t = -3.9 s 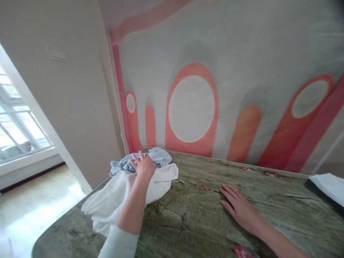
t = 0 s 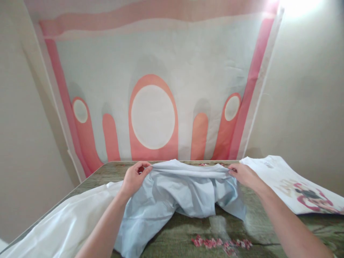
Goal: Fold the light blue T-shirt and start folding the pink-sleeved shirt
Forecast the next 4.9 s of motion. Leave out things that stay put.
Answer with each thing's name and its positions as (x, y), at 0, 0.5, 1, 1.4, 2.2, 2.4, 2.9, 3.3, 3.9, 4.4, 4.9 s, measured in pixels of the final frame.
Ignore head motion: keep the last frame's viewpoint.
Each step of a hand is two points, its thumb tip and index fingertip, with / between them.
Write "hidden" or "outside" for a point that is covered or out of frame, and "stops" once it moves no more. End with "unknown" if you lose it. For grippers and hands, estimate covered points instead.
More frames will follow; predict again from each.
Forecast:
light blue T-shirt: (175, 192) (187, 133) (207, 175) (198, 166) (194, 199) (192, 203) (193, 198) (191, 198) (193, 215) (201, 220) (203, 228)
left hand: (152, 166)/(151, 167) (125, 92)/(122, 90) (146, 80)/(136, 79) (136, 89)/(132, 80) (174, 166)/(175, 160) (176, 184)/(177, 175) (171, 194)/(169, 191) (156, 223)/(157, 205) (135, 217)/(134, 217) unknown
right hand: (228, 172)/(228, 174) (299, 93)/(296, 86) (282, 80)/(275, 77) (322, 80)/(313, 74) (217, 169)/(212, 161) (226, 193)/(218, 184) (244, 239)/(238, 232) (248, 256)/(245, 248) unknown

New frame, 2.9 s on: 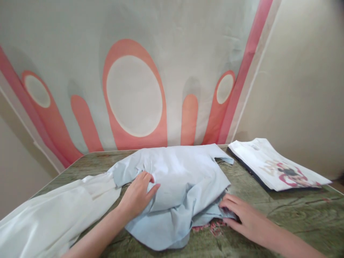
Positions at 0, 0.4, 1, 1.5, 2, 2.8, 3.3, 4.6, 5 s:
light blue T-shirt: (180, 188) (178, 188) (179, 206) (188, 207) (189, 218) (189, 208) (186, 205) (182, 200) (181, 199)
left hand: (156, 185)/(154, 183) (140, 217)/(141, 199) (109, 219)/(111, 216) unknown
right hand: (229, 223)/(224, 217) (232, 239)/(230, 232) unknown

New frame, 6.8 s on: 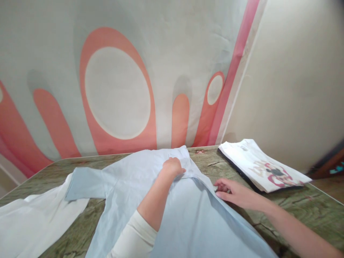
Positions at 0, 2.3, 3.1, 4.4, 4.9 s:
light blue T-shirt: (172, 204) (158, 209) (166, 198) (160, 198) (161, 198)
left hand: (185, 171)/(178, 164) (182, 164)/(178, 157) (185, 145)/(183, 139) (159, 149)/(154, 151) (150, 155)/(147, 156)
right hand: (217, 194)/(215, 191) outside/(181, 231) (186, 179)/(184, 168) (190, 176)/(187, 167) unknown

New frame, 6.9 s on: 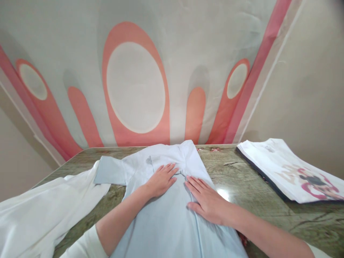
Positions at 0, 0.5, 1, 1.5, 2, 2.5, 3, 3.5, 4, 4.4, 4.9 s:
light blue T-shirt: (169, 201) (169, 210) (165, 217) (172, 210) (175, 202) (169, 189) (172, 188) (171, 187) (176, 184) stops
left hand: (176, 179)/(180, 170) (160, 177)/(171, 168) (157, 173)/(167, 167) (182, 191)/(185, 176) (189, 183)/(191, 175) (215, 207)/(212, 188) unknown
right hand: (189, 205)/(185, 183) (201, 215)/(194, 193) outside/(198, 234) (198, 189)/(194, 176) (204, 185)/(206, 171) (217, 146)/(214, 144) (213, 146)/(211, 146) (211, 144)/(211, 145) (221, 147)/(216, 143) (215, 147)/(213, 147) (214, 147)/(214, 148)

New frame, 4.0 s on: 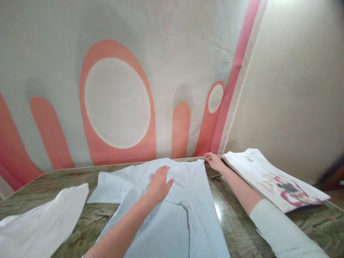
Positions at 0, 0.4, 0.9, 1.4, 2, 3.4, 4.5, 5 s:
light blue T-shirt: (164, 209) (163, 209) (163, 209) (164, 209) (163, 211) (165, 217) (163, 228) (165, 231)
left hand: (171, 182)/(169, 170) (162, 173)/(157, 174) (159, 176)/(158, 171) (157, 171)/(155, 165) (155, 171)/(153, 168) (152, 180)/(158, 174) (181, 196)/(184, 188) (180, 195)/(184, 187)
right hand: (208, 160)/(203, 157) (203, 161)/(201, 161) (202, 161)/(201, 162) (199, 161)/(202, 163) (201, 160)/(200, 160) (187, 174)/(189, 165) (190, 187)/(192, 174) (191, 206)/(190, 188)

